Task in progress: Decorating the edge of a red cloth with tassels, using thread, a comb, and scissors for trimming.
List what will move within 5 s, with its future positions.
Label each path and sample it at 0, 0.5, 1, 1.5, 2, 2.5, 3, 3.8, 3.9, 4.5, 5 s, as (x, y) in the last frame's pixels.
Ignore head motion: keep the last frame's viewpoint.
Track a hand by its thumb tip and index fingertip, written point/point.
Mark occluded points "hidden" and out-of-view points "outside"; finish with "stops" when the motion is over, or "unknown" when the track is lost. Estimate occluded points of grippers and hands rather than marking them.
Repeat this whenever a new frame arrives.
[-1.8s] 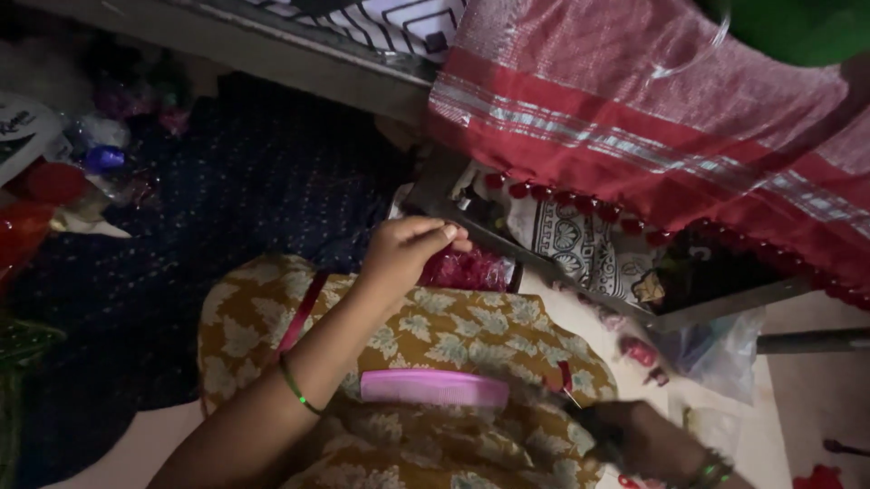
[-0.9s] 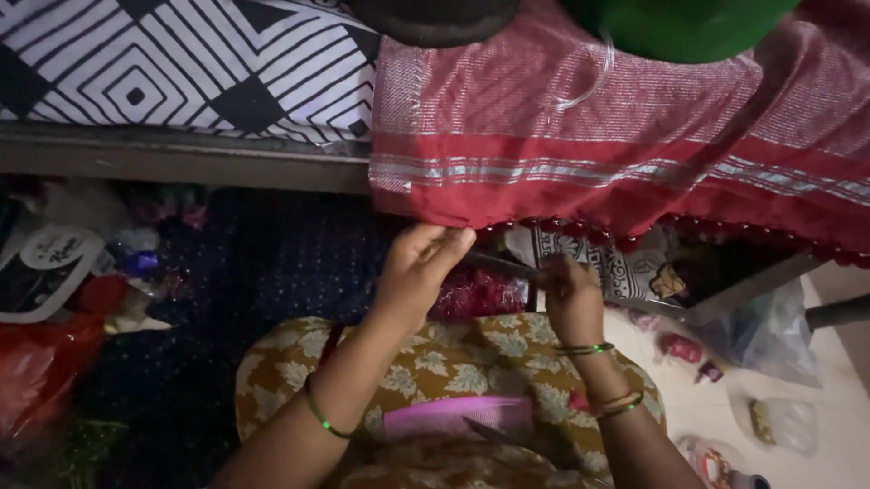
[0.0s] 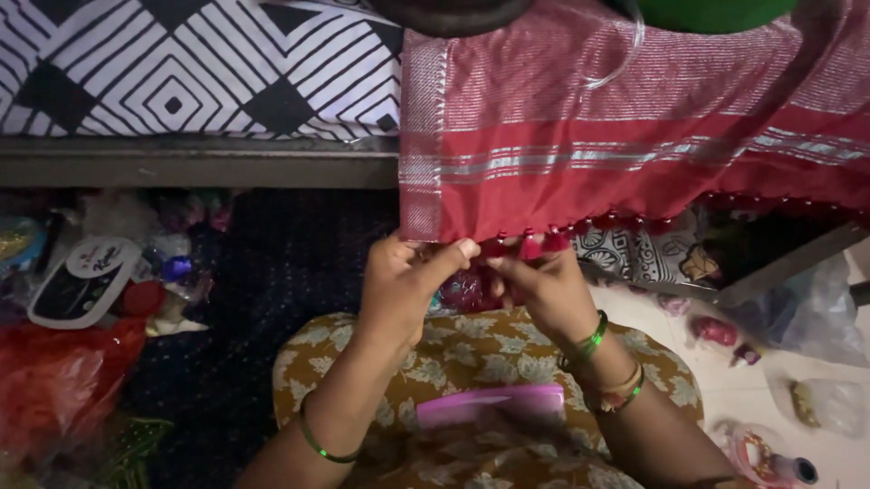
red cloth with silver stripes and tassels: (618, 129) (612, 125) (615, 126) (611, 123) (615, 131) (618, 121) (608, 112) (608, 126) (611, 116) (542, 150) (509, 204)
pink plastic comb: (489, 405) (489, 405) (489, 405) (489, 405) (489, 405) (489, 405) (489, 405) (489, 405) (489, 405) (489, 405) (460, 401)
left hand: (466, 248)/(466, 234) (467, 249)/(469, 242) (465, 249)/(466, 238) (468, 246)/(473, 242) (473, 247)/(481, 239) (471, 233)/(484, 229) (463, 217)/(479, 211) (461, 249)/(473, 250) (460, 248)/(479, 249) (456, 237)/(456, 239) (474, 239)/(471, 221)
right hand: (497, 261)/(491, 260) (499, 259)/(483, 254) (500, 257)/(488, 248) (495, 253)/(483, 247) (517, 263)/(530, 259) (491, 238)/(503, 236) (524, 181)/(532, 180) (483, 333)/(477, 307) (491, 349)/(469, 303) (486, 235)/(472, 244) (488, 379)/(477, 373)

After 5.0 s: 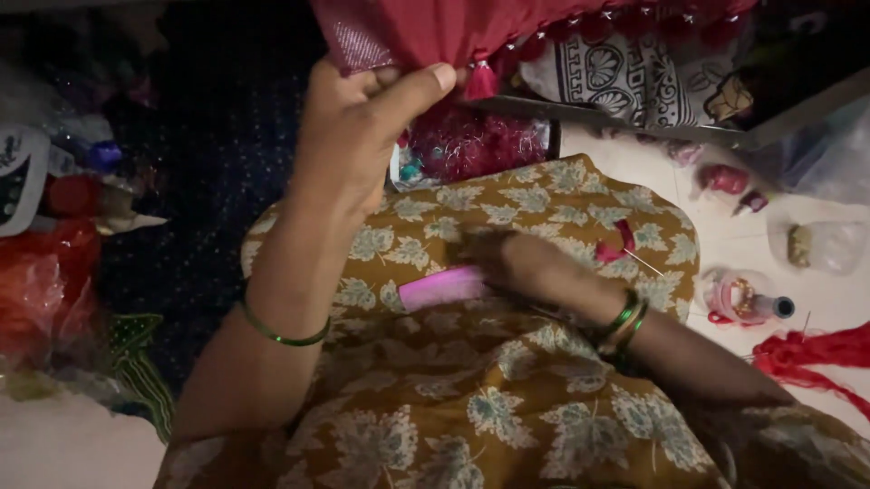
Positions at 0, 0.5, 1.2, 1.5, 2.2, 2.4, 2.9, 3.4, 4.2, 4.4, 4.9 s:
red cloth with silver stripes and tassels: (496, 24) outside outside outside outside outside outside outside outside outside outside
pink plastic comb: (455, 285) (543, 181) (589, 69) (597, 98) (560, 80) (564, 173) (560, 186) (519, 220) (643, 132) (613, 131) (392, 333)
left hand: (446, 83)/(440, 55) (426, 58)/(424, 35) (425, 58)/(432, 32) (433, 60)/(440, 39) (440, 66)/(445, 55) (437, 62)/(444, 53) (435, 65)/(442, 59) (422, 64)/(430, 58) (437, 80)/(437, 57) (435, 84)/(436, 56) (426, 105)/(445, 114)
right hand: (484, 261)/(472, 255) (539, 201)/(545, 184) (518, 138)/(498, 117) (536, 138)/(502, 126) (546, 118)/(511, 82) (521, 169)/(493, 179) (520, 169)/(491, 179) (507, 223)/(485, 219) (589, 132)/(617, 128) (574, 154)/(587, 150) (481, 115)/(473, 94)

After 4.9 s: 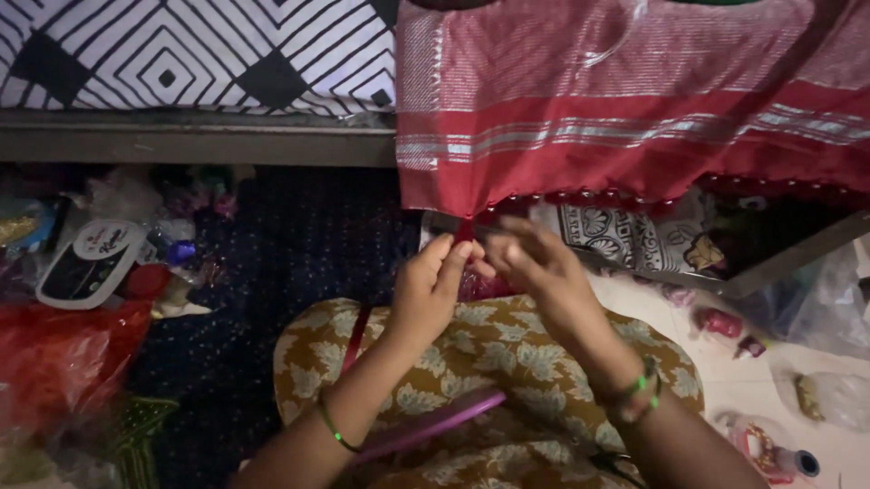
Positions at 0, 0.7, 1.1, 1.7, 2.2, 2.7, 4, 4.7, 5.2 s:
red cloth with silver stripes and tassels: (612, 102) (636, 112) (642, 115) (640, 104) (596, 117) (660, 116) (573, 130) (566, 126) (610, 115)
short silver thread: hidden hidden hidden hidden hidden (502, 270) (455, 281) (457, 279) (472, 232)
left hand: (466, 245)/(478, 252) (475, 234)/(481, 237) (477, 237)/(469, 219) (479, 231)/(484, 232) (478, 233)/(477, 237) (486, 239)/(500, 243) (469, 234)/(486, 239) (465, 232)/(478, 235) (477, 248)/(477, 249)
right hand: (506, 255)/(500, 239) (482, 246)/(483, 237) (493, 236)/(475, 238) (648, 117)/(644, 124) (611, 34)/(605, 62) (514, 318)/(500, 305) (484, 321)/(479, 262) (469, 300)/(476, 281) (476, 217)/(474, 207)

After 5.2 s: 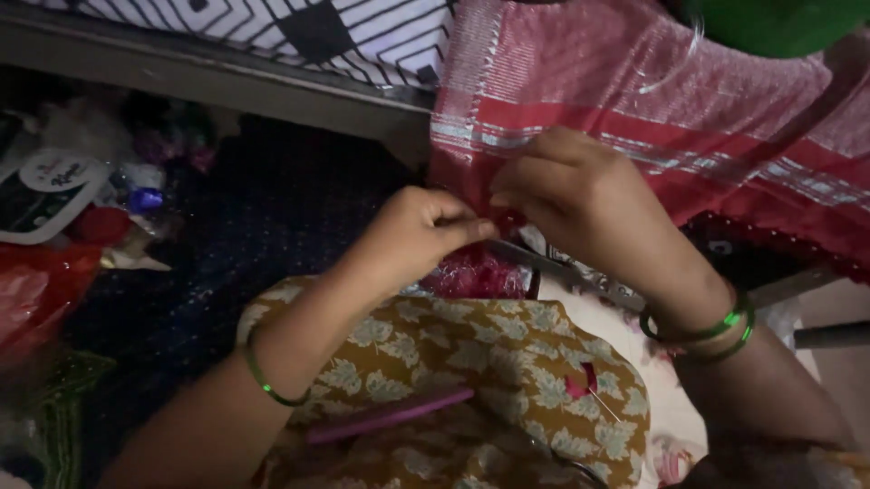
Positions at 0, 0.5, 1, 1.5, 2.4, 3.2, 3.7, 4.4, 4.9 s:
red cloth with silver stripes and tassels: (652, 122) (668, 126) (649, 125) (680, 124) (670, 132) (633, 127) (629, 125) (626, 125) (617, 122)
short silver thread: (493, 217) (471, 190) (490, 222) (472, 224) (454, 222) (484, 212) (471, 211) (486, 217) (463, 204)
left hand: (491, 235)/(488, 236) (466, 194)/(467, 184) (474, 221)/(478, 217) (482, 228)/(473, 215) (471, 232)/(465, 221) (481, 222)/(470, 208) (474, 226)/(460, 215) (480, 227)/(476, 217) (464, 218)/(464, 212)
right hand: (508, 201)/(509, 189) (484, 156)/(479, 152) (509, 223)/(507, 207) (489, 216)/(484, 199) (494, 228)/(473, 211) (502, 205)/(493, 205) (493, 209)/(485, 209) (500, 233)/(496, 219) (491, 222)/(478, 189)

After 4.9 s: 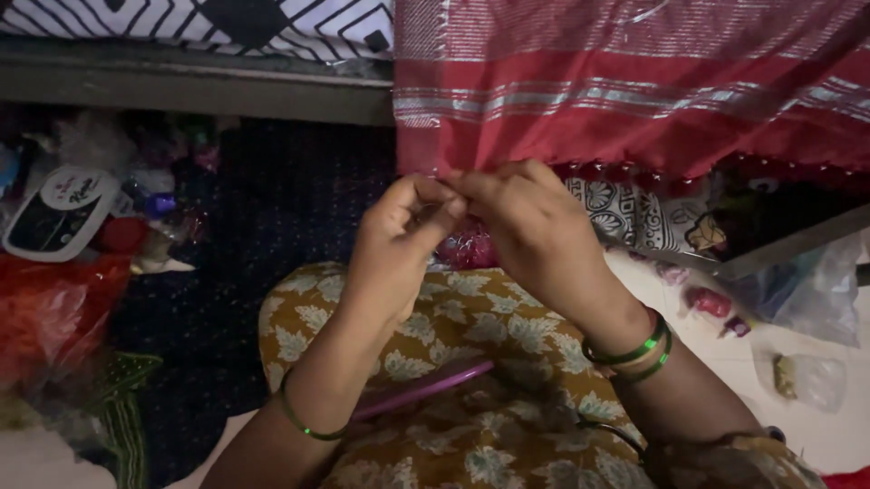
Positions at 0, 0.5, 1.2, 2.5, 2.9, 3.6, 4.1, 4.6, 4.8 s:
red cloth with silver stripes and tassels: (618, 84) (651, 84) (626, 75) (626, 68) (627, 71) (638, 80) (652, 73) (657, 80) (635, 80)
short silver thread: (455, 194) (481, 214) (477, 219) (492, 204) (465, 186) (485, 212) (503, 208) (486, 199) (475, 216)
left hand: (460, 208)/(460, 201) (468, 215)/(470, 209) (476, 232)/(467, 215) (482, 203)/(486, 193) (466, 201)/(468, 197) (480, 226)/(473, 219) (479, 217)/(470, 211) (464, 216)/(455, 221) (472, 229)/(470, 227)
right hand: (485, 211)/(464, 180) (500, 221)/(492, 200) (487, 213)/(489, 204) (516, 219)/(505, 205) (484, 201)/(480, 182) (497, 228)/(500, 208) (533, 216)/(540, 207) (514, 232)/(519, 227) (491, 278)/(485, 266)

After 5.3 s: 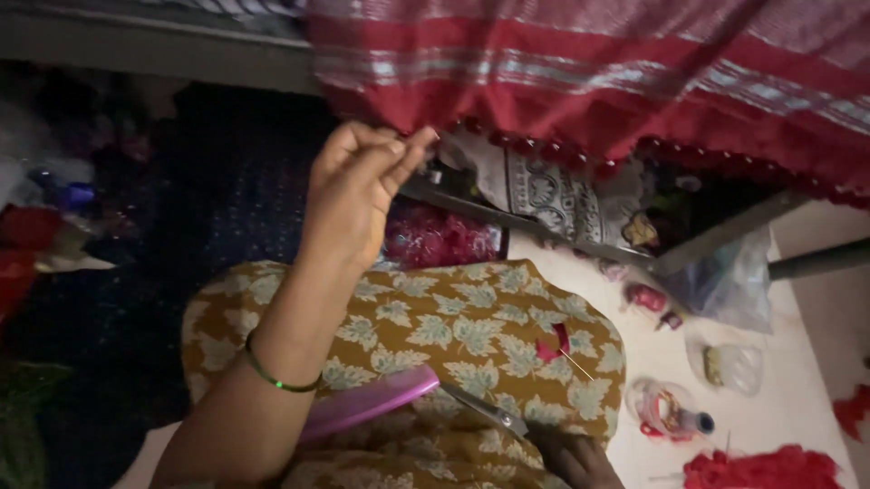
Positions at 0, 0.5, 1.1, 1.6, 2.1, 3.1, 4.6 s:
red cloth with silver stripes and tassels: (591, 75) (591, 83) (577, 61) (584, 61) (596, 67) (588, 52) (550, 92)
black-handled metal scissors: (517, 425) (586, 435) (499, 269) (563, 282) (577, 249) (495, 227) (511, 396)
needle with red thread tuft: (557, 349) (557, 349) (557, 349) (557, 349) (557, 349) (557, 349) (536, 337)
short silver thread: (408, 141) (408, 162) (391, 165) hidden hidden hidden hidden
left hand: (396, 148)/(388, 148) (404, 166)/(397, 165) (379, 176)/(366, 184) (415, 146)/(413, 146) (427, 155)/(431, 163) (401, 189)/(410, 192) (403, 144)/(411, 144)
right hand: (548, 464)/(541, 432) (599, 443)/(587, 442) (529, 329)/(533, 324) (573, 341)/(576, 333) (590, 321)/(609, 270) (518, 275)/(538, 246) (542, 351)/(537, 345)

